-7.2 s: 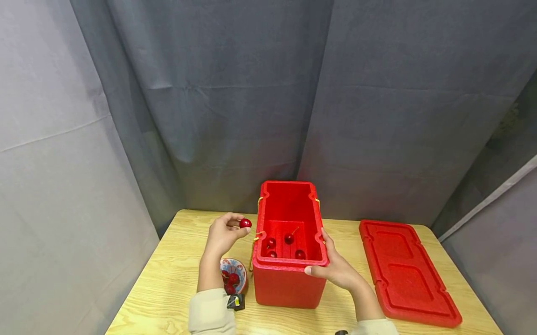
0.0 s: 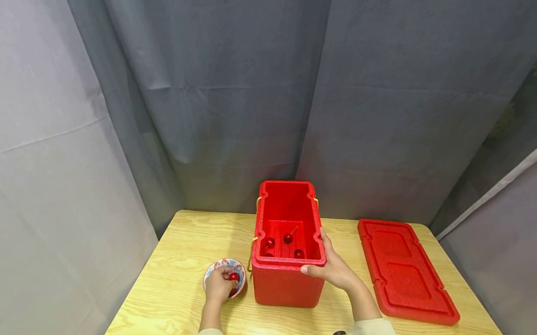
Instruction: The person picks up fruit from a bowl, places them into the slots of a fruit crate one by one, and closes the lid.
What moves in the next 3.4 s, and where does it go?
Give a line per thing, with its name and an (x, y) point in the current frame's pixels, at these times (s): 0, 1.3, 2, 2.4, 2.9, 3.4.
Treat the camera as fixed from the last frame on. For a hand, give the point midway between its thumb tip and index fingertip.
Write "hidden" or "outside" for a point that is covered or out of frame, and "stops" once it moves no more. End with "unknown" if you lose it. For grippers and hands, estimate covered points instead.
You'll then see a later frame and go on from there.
dark red cherry: (234, 277) (233, 257) (234, 239) (239, 230) (243, 220) (257, 216)
left hand: (244, 273) (241, 253) (243, 237) (248, 228) (252, 219) (265, 214)

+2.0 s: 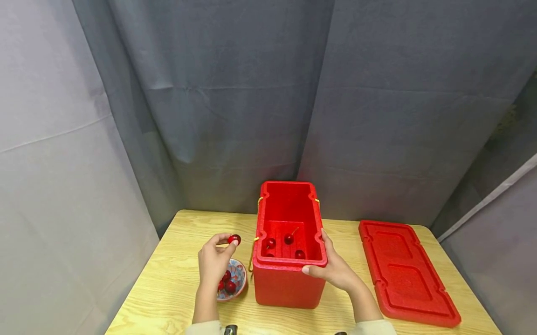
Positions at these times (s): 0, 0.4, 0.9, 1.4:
dark red cherry: (235, 239) (240, 230) (245, 220) (259, 216)
left hand: (244, 237) (249, 228) (253, 219) (267, 214)

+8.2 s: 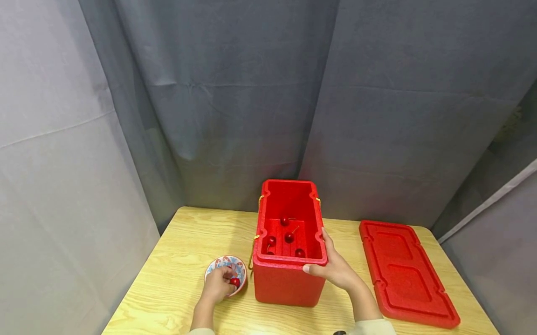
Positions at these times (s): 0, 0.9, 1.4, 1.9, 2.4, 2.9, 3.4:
red cherry: (235, 282) (232, 274) (232, 265) (236, 253) (241, 240) (249, 228) (258, 221)
left hand: (244, 279) (243, 273) (242, 263) (246, 250) (251, 238) (258, 227) (267, 220)

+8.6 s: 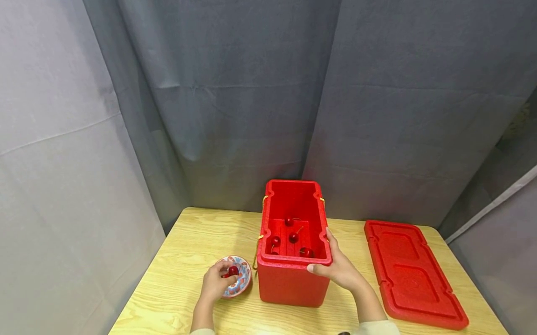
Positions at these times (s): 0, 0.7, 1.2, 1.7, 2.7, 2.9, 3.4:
red cherry: (233, 271) (240, 274) (241, 276) (241, 267) (238, 245) (240, 240) (247, 227)
left hand: (245, 268) (252, 270) (251, 273) (252, 267) (248, 243) (249, 238) (257, 225)

